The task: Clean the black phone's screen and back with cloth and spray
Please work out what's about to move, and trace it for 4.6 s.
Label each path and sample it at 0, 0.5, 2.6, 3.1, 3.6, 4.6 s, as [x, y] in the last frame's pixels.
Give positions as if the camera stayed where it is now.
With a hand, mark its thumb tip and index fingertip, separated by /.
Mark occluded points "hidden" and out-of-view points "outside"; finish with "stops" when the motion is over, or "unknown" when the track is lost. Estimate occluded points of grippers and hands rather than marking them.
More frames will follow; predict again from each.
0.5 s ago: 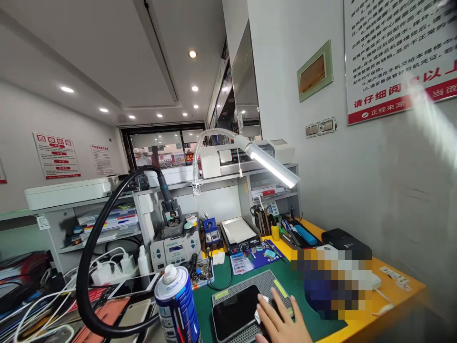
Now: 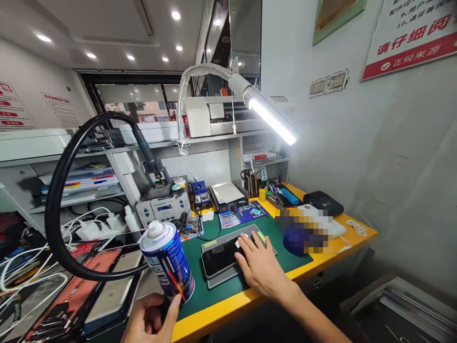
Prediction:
small white cleaning cloth: [239, 243] [236, 242] [243, 256] [236, 239] [242, 250] [204, 268]
right hand: [237, 256]/[237, 240] [235, 256]/[235, 240] [244, 271]/[240, 253] [235, 251]/[235, 237] [242, 266]/[240, 248] [197, 297]/[198, 271]

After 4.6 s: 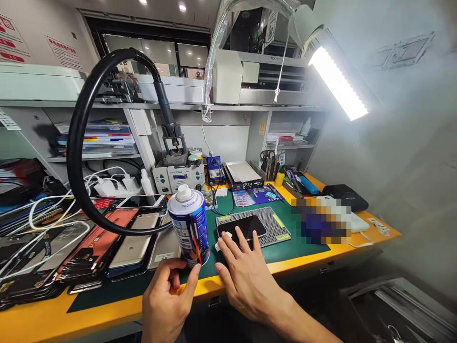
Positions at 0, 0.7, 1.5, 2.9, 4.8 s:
small white cleaning cloth: [223, 240] [261, 230] hidden [250, 217] [254, 218]
right hand: [217, 265]/[215, 242] [262, 244]/[258, 227] [222, 238]/[220, 222] [252, 226]/[249, 215] [255, 229]/[253, 216]

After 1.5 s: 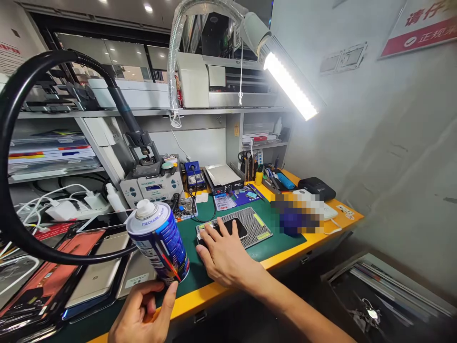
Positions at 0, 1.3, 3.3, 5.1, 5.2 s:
right hand: [198, 249]/[198, 231] [231, 230]/[229, 218] [234, 232]/[233, 219] [235, 231]/[232, 219] [231, 229]/[230, 218]

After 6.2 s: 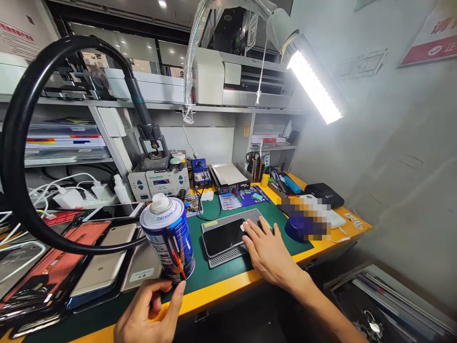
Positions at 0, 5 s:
right hand: [246, 239]/[242, 225] [249, 250]/[244, 231]

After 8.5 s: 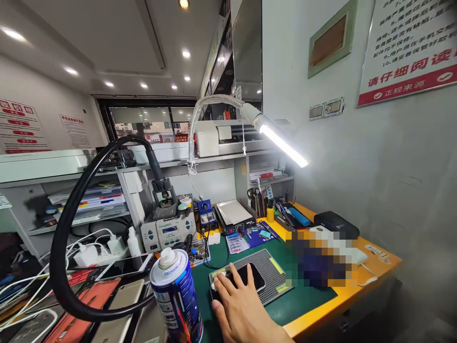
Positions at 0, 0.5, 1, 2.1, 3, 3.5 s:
small white cleaning cloth: [214, 285] [246, 269] [252, 271] [227, 289] [237, 288] [216, 306]
right hand: [214, 293]/[210, 269] [246, 280]/[242, 264] [252, 290]/[249, 271] [225, 318]/[221, 291] [237, 315]/[232, 289] [212, 342]/[208, 308]

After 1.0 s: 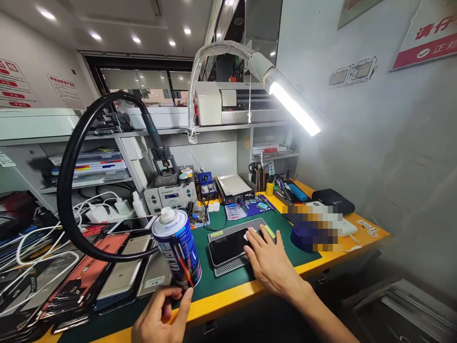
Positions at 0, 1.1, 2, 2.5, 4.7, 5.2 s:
small white cleaning cloth: [247, 234] [224, 246] [233, 246] [213, 258] [250, 241] [243, 233]
right hand: [246, 248]/[244, 234] [220, 266]/[218, 247] [231, 265]/[228, 247] [209, 282]/[206, 258] [252, 251]/[247, 239] [243, 243]/[238, 233]

